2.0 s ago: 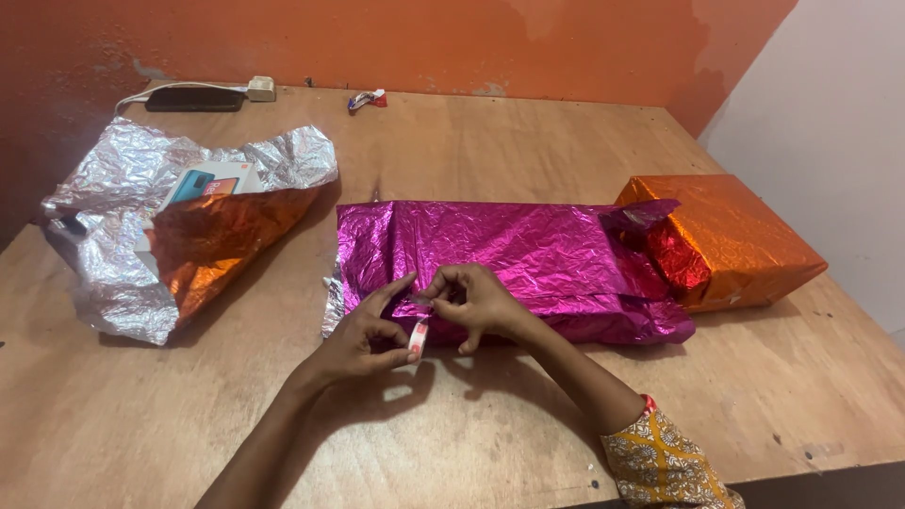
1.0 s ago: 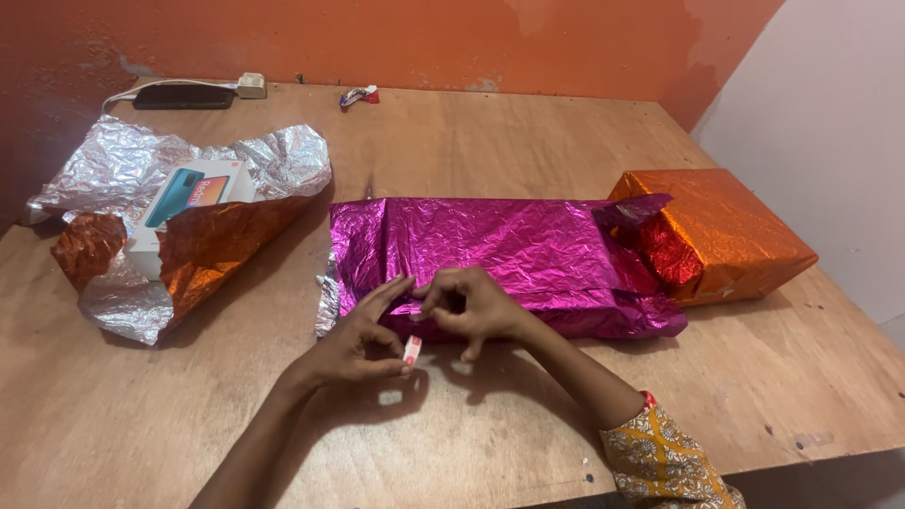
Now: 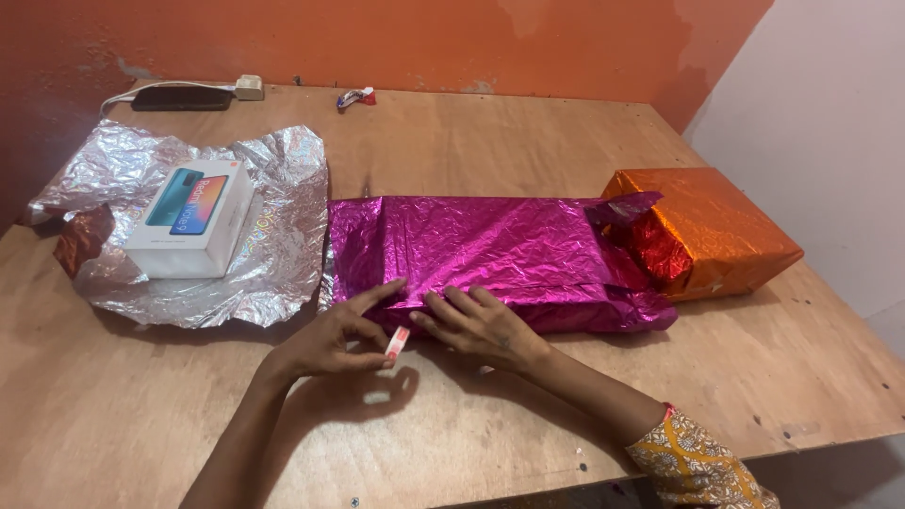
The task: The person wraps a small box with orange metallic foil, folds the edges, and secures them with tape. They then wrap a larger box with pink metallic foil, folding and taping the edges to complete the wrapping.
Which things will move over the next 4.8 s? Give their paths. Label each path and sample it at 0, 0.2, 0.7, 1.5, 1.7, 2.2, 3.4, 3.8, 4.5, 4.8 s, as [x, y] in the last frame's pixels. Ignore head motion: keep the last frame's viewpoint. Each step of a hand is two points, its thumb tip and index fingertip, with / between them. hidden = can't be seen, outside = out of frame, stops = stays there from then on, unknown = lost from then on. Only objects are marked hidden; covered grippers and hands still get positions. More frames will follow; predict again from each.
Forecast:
small roll of clear tape: [396, 345] [416, 360] [441, 370] [466, 376] [485, 365] [584, 343] stops
left hand: [385, 369]/[385, 359] [405, 383]/[403, 371] [435, 394]/[435, 377] [469, 353]/[474, 364] [514, 369]/[503, 366] [595, 326]/[581, 321] [601, 322]/[597, 332] [588, 331]/[589, 331] [594, 330]/[589, 323] [593, 329]/[588, 323]
right hand: [443, 332]/[415, 312] [461, 331]/[448, 317] [461, 359]/[451, 351] [499, 311]/[500, 308] [533, 293]/[533, 295] [585, 273]/[586, 274] [592, 277]/[583, 263] [549, 304]/[541, 296] [486, 363]/[490, 355] [486, 360]/[484, 352]

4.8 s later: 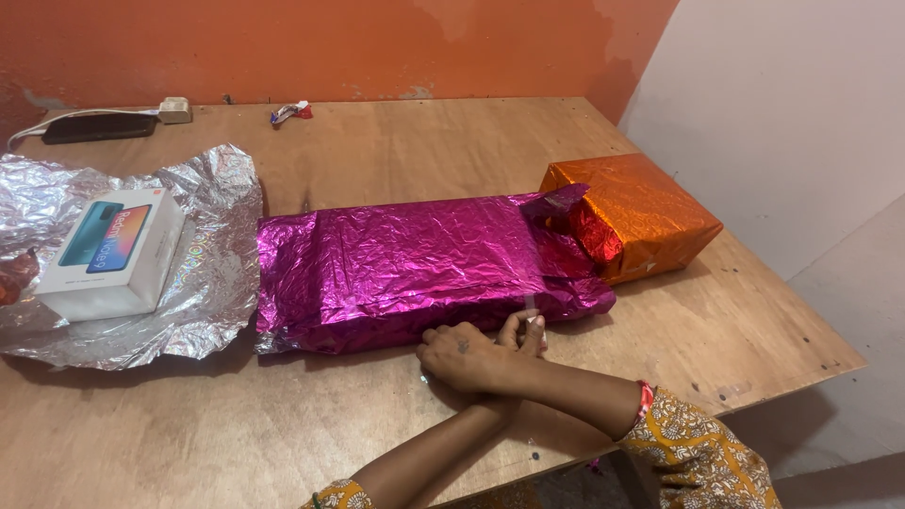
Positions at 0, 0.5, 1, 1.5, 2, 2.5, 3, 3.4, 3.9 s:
small razor blade: [424, 378] [487, 333] [539, 296] [540, 302] [538, 359] [530, 359] stops
left hand: [541, 322]/[538, 316] [542, 323]/[543, 320] [533, 318]/[545, 313] [540, 322]/[552, 323] [492, 365]/[498, 355] [475, 373]/[483, 369] [433, 335]/[413, 346] [421, 355]/[408, 354] [395, 327]/[379, 349]
right hand: [435, 364]/[433, 356] [502, 290]/[496, 280] [545, 298]/[541, 291] [545, 306]/[543, 300] [544, 342]/[541, 334] [524, 305]/[516, 284] [509, 306]/[501, 272] [478, 333]/[469, 283] [511, 302]/[500, 272]

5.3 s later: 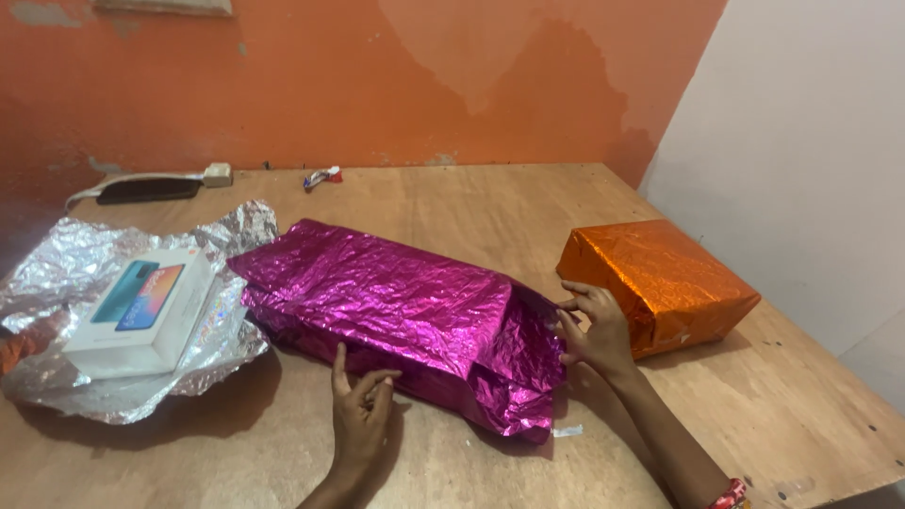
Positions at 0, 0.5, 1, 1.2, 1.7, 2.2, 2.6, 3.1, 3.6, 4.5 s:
large box in pink foil: [396, 315] [423, 319] [429, 318] [426, 314] [422, 309] stops
small roll of clear tape: hidden [350, 362] [362, 384] [355, 381] hidden hidden hidden hidden hidden hidden
left hand: [398, 388]/[404, 376] [346, 345]/[357, 343] [364, 356]/[376, 365] [353, 358]/[363, 357] [421, 460]/[406, 448] [415, 460]/[402, 445] [414, 460]/[406, 440] stops
right hand: [559, 316]/[561, 307] [540, 385]/[529, 386] [556, 317]/[524, 325] [524, 345]/[511, 329] [508, 383]/[485, 335] [496, 404]/[484, 365] [522, 378]/[501, 370] [500, 424]/[487, 398] [524, 395]/[502, 396] [505, 391]/[481, 384]

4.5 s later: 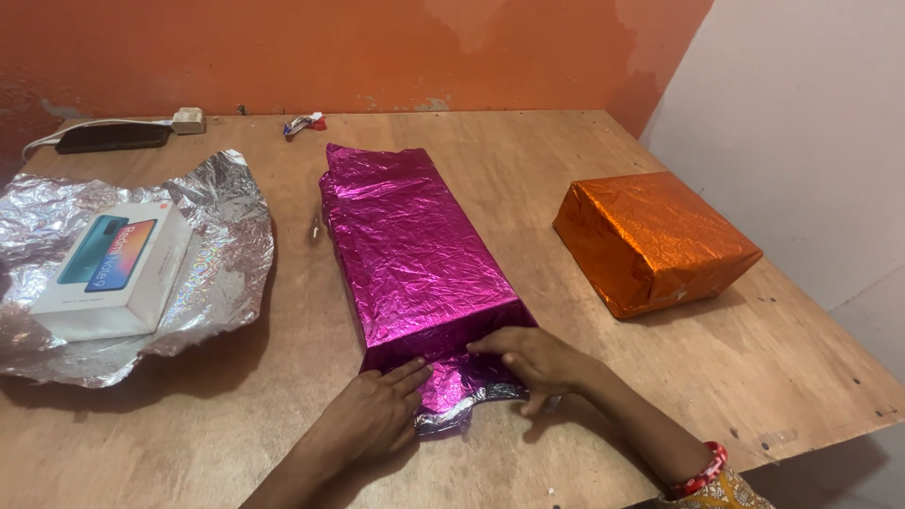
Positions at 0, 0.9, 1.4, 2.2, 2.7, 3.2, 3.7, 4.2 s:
small roll of clear tape: hidden hidden [432, 415] [456, 460] outside outside outside outside
left hand: [413, 420]/[402, 402] [451, 428]/[463, 394] [460, 448]/[451, 382] [472, 496]/[470, 437] outside outside outside [345, 335]/[346, 377]
right hand: [501, 354]/[476, 346] [468, 412]/[453, 389] [461, 414]/[456, 393] [481, 412]/[483, 409] [500, 474]/[496, 471] [505, 490]/[518, 485] [516, 460]/[523, 447] [563, 270]/[532, 311]

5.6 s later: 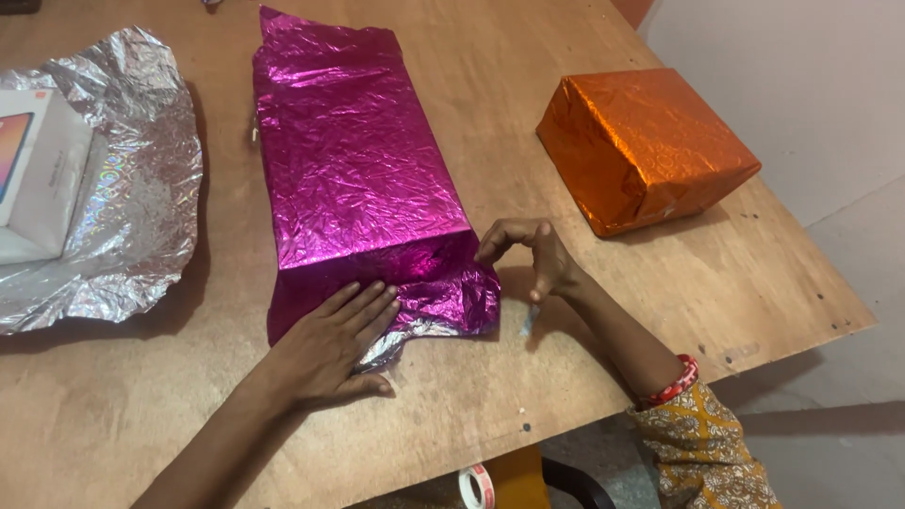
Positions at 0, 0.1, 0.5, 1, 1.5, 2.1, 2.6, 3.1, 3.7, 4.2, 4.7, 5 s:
left hand: [394, 394]/[392, 298] [399, 394]/[395, 298] [423, 374]/[451, 289] [410, 383]/[438, 289] [416, 379]/[437, 290] [411, 382]/[442, 294] [435, 380]/[453, 298] [436, 378]/[441, 305] [439, 386]/[451, 329] [439, 385]/[429, 306] [424, 377]/[427, 311] [401, 306]/[410, 269]
right hand: [543, 260]/[488, 259] [543, 253]/[489, 259] [560, 238]/[496, 254] [525, 215]/[494, 259] [497, 263]/[503, 286] [504, 239]/[496, 277] [505, 230]/[493, 282] [484, 263]/[457, 292] [485, 300]/[450, 297] [485, 272]/[450, 278] [492, 313]/[444, 270] [467, 271]/[442, 280]

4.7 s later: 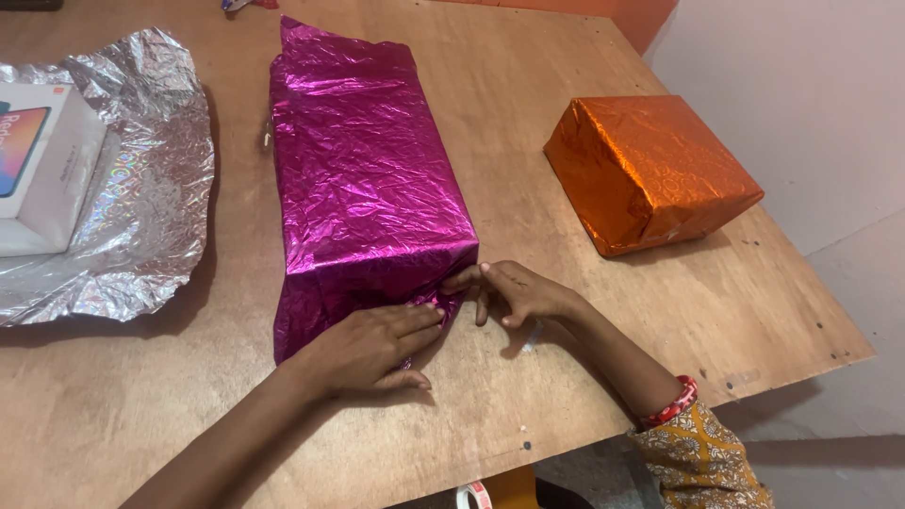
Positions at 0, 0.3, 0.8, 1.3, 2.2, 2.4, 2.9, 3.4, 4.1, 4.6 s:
left hand: [429, 390]/[432, 323] [409, 317]/[417, 280] [402, 305]/[417, 279] [414, 323]/[417, 280] [424, 342]/[419, 300] [421, 338]/[416, 306] [388, 380]/[421, 291] [398, 386]/[408, 299] [400, 383]/[414, 300] [406, 361]/[419, 309]
right hand: [499, 328]/[449, 282] [475, 285]/[447, 292] [464, 307]/[448, 303] [445, 341]/[445, 298] [452, 325]/[431, 293] [457, 337]/[436, 301] [464, 337]/[443, 310] [455, 331]/[432, 298] [462, 280]/[463, 272] [436, 297]/[442, 284]

